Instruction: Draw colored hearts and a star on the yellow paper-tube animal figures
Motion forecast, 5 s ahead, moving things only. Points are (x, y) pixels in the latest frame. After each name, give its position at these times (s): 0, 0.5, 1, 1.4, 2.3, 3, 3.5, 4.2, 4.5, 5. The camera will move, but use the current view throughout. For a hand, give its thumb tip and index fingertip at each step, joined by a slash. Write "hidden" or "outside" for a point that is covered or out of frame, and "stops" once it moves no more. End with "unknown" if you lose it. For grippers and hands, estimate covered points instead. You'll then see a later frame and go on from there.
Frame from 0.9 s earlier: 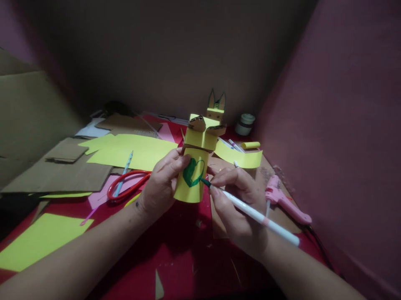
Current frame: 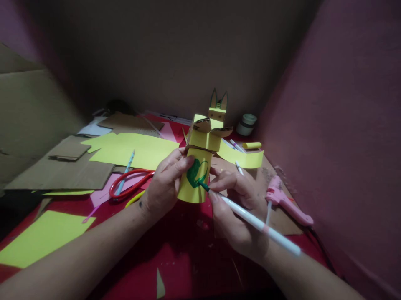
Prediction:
right hand: (212, 194)/(213, 195) (210, 198)/(212, 198) (214, 191)/(216, 194) (215, 191)/(218, 194) (212, 191)/(213, 192) (214, 190)/(215, 190) (212, 192)/(213, 192) (212, 191)/(213, 192) (212, 190)/(213, 188) (212, 188)/(213, 184)

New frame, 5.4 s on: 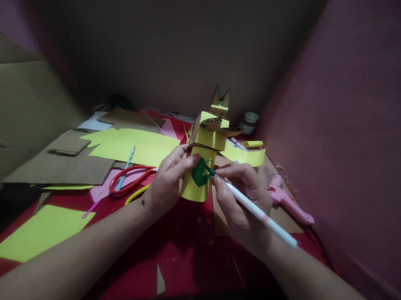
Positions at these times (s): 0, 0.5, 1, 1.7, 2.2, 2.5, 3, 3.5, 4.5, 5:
white marker with green tip: (251, 206) (253, 208) (256, 211) (256, 210) (256, 208) (256, 209) (254, 206) (260, 210) (254, 206) (253, 206)
right hand: (215, 183)/(218, 179) (216, 184)/(217, 183) (216, 187)/(218, 189) (217, 187)/(219, 189) (218, 185)/(220, 186) (217, 184)/(219, 186) (217, 183)/(218, 181) (220, 184)/(226, 191) (217, 182)/(219, 180) (215, 182)/(217, 179)

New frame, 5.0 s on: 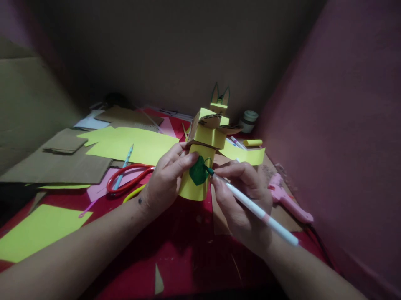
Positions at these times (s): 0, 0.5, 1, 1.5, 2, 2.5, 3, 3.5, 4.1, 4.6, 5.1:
white marker with green tip: (252, 205) (253, 202) (252, 202) (254, 200) (253, 202) (254, 201) (252, 203) (255, 202) (258, 203) stops
right hand: (214, 181)/(215, 178) (216, 179)/(218, 175) (215, 178)/(219, 176) (218, 176)/(222, 174) (218, 176)/(220, 174) (219, 176)/(223, 175) (216, 178)/(219, 174) (220, 174)/(225, 176) (221, 177)/(226, 179) stops

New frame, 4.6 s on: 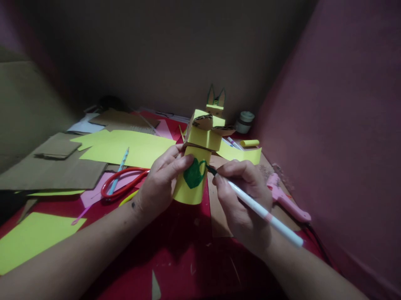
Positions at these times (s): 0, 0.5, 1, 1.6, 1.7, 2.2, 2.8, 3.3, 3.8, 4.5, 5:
left hand: (198, 155)/(198, 148) (195, 152)/(199, 151) (197, 152)/(199, 151) (197, 152)/(199, 153) (197, 152)/(199, 152) (198, 154)/(199, 148) (198, 153)/(199, 151) (196, 153)/(199, 156) (196, 152)/(199, 151) (194, 152)/(197, 152) (197, 152)/(200, 154)

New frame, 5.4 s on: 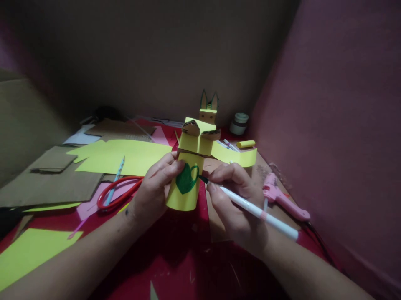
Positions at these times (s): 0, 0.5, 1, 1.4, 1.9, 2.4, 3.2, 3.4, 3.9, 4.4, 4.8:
yellow paper-tube animal with green heart: (190, 164) (191, 164) (191, 164) (191, 164) (191, 163) (191, 163) (190, 163) (187, 162) (181, 160) (183, 162) (185, 165)
white marker with green tip: (248, 206) (246, 203) (248, 206) (249, 206) (248, 205) (249, 207) (250, 198) (250, 197) (237, 197) (240, 204) (240, 210)
left hand: (189, 159)/(193, 157) (189, 157)/(194, 157) (190, 158)/(194, 156) (189, 158)/(194, 161) (189, 159)/(194, 159) (188, 160)/(193, 154) (188, 158)/(192, 163) (183, 155)/(191, 162) (179, 154)/(187, 163) (178, 157)/(189, 166) (181, 159)/(198, 163)
right hand: (211, 185)/(216, 188) (210, 184)/(217, 183) (210, 184)/(217, 187) (211, 184)/(216, 190) (212, 184)/(217, 187) (212, 185)/(216, 190) (212, 184)/(215, 186) (211, 183)/(212, 182) (202, 183)/(203, 184) (207, 187)/(206, 184) (207, 191)/(206, 191)

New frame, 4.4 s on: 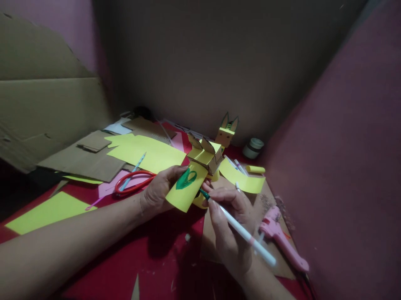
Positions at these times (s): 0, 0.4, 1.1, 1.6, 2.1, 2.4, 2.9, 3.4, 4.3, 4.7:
yellow paper-tube animal with green heart: (195, 172) (196, 175) (198, 176) (198, 175) (198, 176) (199, 176) stops
left hand: (192, 167)/(200, 178) (194, 170)/(208, 177) (195, 170)/(205, 174) (197, 170)/(202, 175) (197, 170)/(202, 175) (196, 170)/(202, 175) (197, 172)/(204, 174) stops
right hand: (211, 202)/(211, 198) (211, 205)/(211, 206) (211, 202)/(209, 204) (210, 204)/(208, 207) (210, 203)/(209, 205) (211, 202)/(211, 204) (214, 198)/(216, 201) (215, 199)/(216, 200) (214, 199)/(217, 202) (214, 201)/(217, 205)

